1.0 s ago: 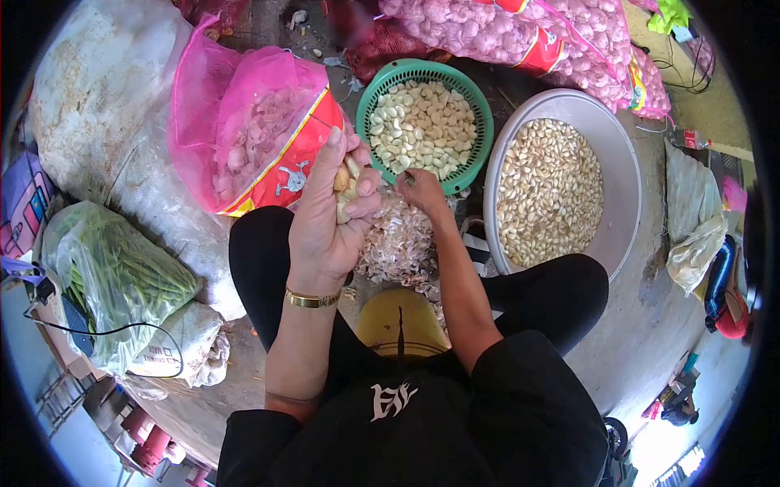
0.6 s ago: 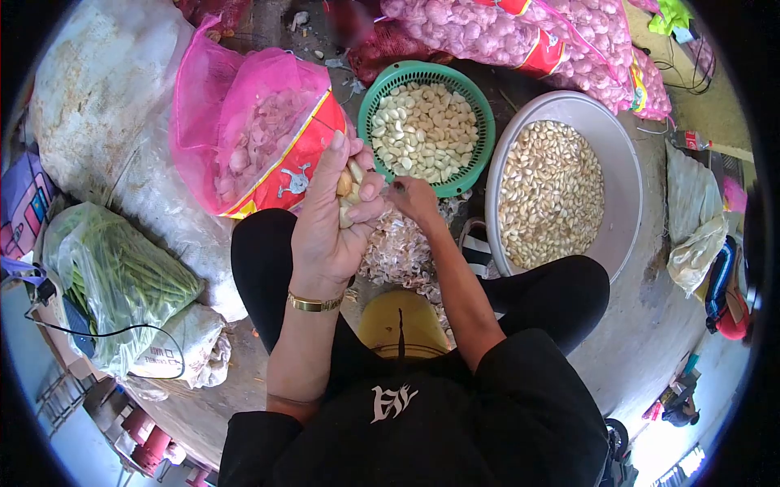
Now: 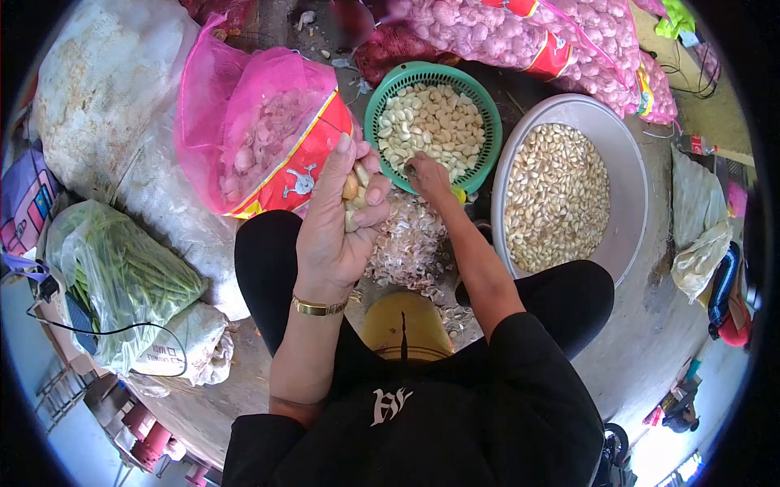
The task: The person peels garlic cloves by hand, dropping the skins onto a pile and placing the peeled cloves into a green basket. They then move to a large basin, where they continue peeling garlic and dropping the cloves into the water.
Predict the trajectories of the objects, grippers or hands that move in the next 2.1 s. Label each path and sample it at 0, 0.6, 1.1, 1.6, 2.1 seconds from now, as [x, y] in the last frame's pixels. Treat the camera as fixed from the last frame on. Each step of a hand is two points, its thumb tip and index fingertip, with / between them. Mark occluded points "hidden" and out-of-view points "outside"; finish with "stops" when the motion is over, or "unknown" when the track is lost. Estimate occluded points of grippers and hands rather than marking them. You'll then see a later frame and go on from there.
handful of garlic cloves: [355, 194] [365, 198] [375, 198] [375, 190] [369, 192]
small knife with yellow handle: [413, 172] [443, 181] [414, 204] [404, 167] [407, 162]
left hand: [334, 142]/[361, 148] [341, 143]/[372, 153] [357, 146]/[383, 154] [355, 141]/[385, 145] [346, 140]/[375, 148]
right hand: [409, 174]/[409, 167] [431, 181]/[443, 176] [404, 205]/[411, 195] [400, 167]/[401, 160] [402, 165]/[406, 157]

